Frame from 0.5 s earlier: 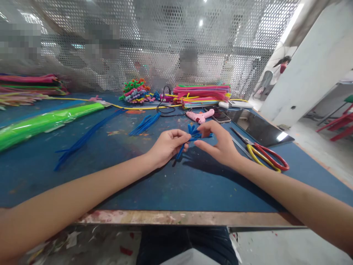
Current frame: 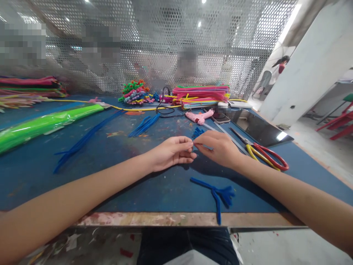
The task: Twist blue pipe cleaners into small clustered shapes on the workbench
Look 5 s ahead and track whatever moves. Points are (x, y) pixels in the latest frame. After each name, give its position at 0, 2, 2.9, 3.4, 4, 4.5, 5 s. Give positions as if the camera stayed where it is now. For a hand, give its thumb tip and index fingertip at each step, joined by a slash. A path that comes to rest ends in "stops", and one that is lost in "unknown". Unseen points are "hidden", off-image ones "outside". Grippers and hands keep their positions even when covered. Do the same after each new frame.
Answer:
blue pipe cleaner cluster: (218, 194) hidden (192, 144) (191, 145) (190, 154) (188, 164) (205, 175)
left hand: (196, 144)/(190, 145) (199, 156)/(201, 158) (193, 143)/(191, 144) (193, 144)/(190, 146) (195, 153)/(190, 156) (197, 160)/(189, 170) (187, 176)/(180, 176)

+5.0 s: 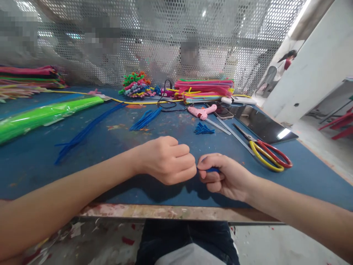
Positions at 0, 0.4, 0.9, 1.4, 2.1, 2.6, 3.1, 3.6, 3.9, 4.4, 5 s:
blue pipe cleaner cluster: (208, 170) (199, 139) (190, 139) (186, 133) (194, 140) (195, 141) (197, 145) (199, 145) (202, 143) (201, 141) (198, 138)
left hand: (189, 171)/(182, 170) (196, 136)/(196, 156) (199, 141)/(192, 149) (194, 134)/(193, 138) (197, 138)/(198, 142) (200, 144)/(198, 145) (201, 149)/(195, 150) (202, 150)/(195, 150) (201, 149)/(200, 147) (203, 150)/(197, 150) (201, 147)/(197, 144)
right hand: (200, 168)/(205, 175) (207, 151)/(205, 155) (200, 151)/(195, 153) (203, 149)/(196, 146) (199, 155)/(192, 155) (203, 148)/(199, 148) (205, 145)/(201, 147) (198, 147)/(199, 143) (203, 140)/(205, 144) (199, 148)/(200, 150) (207, 145)/(204, 149)

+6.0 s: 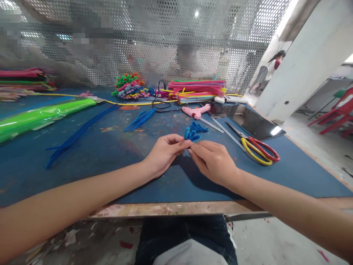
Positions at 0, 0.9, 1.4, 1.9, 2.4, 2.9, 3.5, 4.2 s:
blue pipe cleaner cluster: (190, 137) (194, 135) (194, 137) (194, 138) (194, 137) (189, 139) (188, 138) (191, 149)
left hand: (193, 142)/(184, 146) (186, 141)/(187, 135) (186, 141)/(191, 140) (187, 141)/(189, 140) (193, 140)/(192, 141) (196, 145)/(191, 146) (194, 145)/(185, 133) (189, 151)/(196, 149)
right hand: (192, 151)/(190, 156) (195, 142)/(198, 149) (193, 145)/(198, 150) (194, 145)/(198, 149) (194, 145)/(196, 149) (194, 147)/(195, 152) (194, 146)/(200, 157) (194, 152)/(200, 159)

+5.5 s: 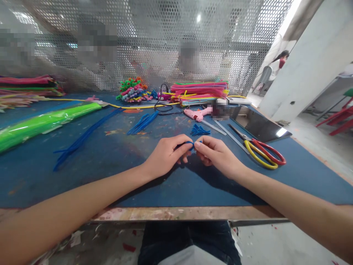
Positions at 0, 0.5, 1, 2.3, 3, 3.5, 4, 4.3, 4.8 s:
blue pipe cleaner cluster: (191, 145) (187, 147) (184, 145) hidden (181, 142) (181, 148) (191, 138) hidden hidden
left hand: (193, 147)/(195, 151) (198, 154)/(196, 142) (195, 146)/(194, 146) (192, 166)/(192, 157) (191, 143)/(184, 154) (194, 149)/(189, 158) (185, 138)/(183, 142) (147, 118)/(146, 117) (145, 116)/(140, 119)
right hand: (195, 143)/(199, 152) (198, 144)/(201, 155) (194, 149)/(195, 157) (197, 154)/(199, 159) (200, 139)/(197, 147) (193, 155)/(195, 163) (200, 143)/(205, 149) (212, 124)/(215, 119) (215, 120)/(217, 115)

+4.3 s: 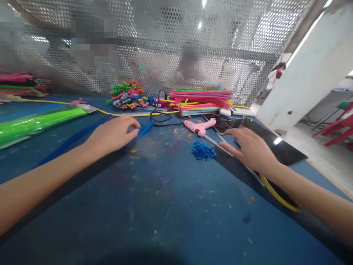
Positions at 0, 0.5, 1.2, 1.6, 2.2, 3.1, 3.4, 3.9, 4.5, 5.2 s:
bunch of long blue pipe cleaners: hidden (132, 137) (170, 150) (197, 160) (188, 148) (179, 154) (174, 159) (185, 154) (186, 161) (182, 163)
left hand: (141, 132)/(140, 130) (140, 129)/(133, 132) (171, 151)/(166, 156) (192, 163)/(188, 169) (185, 139)/(182, 142) (179, 128)/(187, 133) (178, 128)/(186, 131) (176, 126)/(180, 133) (182, 136)/(186, 139) (184, 140)/(187, 144)
right hand: (220, 144)/(223, 136) (222, 136)/(224, 129) (222, 136)/(232, 129) (207, 164)/(203, 156) (211, 154)/(208, 160) (207, 182)/(194, 151) (195, 164)/(184, 152) (180, 142)/(181, 142) (181, 151)/(176, 151) (182, 154)/(176, 155)

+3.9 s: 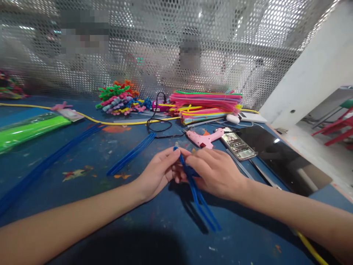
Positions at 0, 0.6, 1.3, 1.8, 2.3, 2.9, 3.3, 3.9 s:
bunch of long blue pipe cleaners: (195, 190) (197, 199) (191, 200) (189, 198) (180, 196) (190, 200) (191, 187) (204, 196)
left hand: (182, 150)/(188, 157) (190, 163)/(194, 164) (192, 166)/(196, 169) (185, 153)/(189, 158) (181, 147)/(185, 150) (189, 160)/(185, 164) (183, 149)/(175, 155) (191, 161)/(186, 162)
right hand: (188, 171)/(188, 168) (190, 183)/(183, 181) (191, 187)/(182, 187) (190, 215)/(184, 210) (198, 223)/(179, 227) (207, 214)/(168, 193) (216, 213)/(206, 238) (199, 175)/(188, 176)

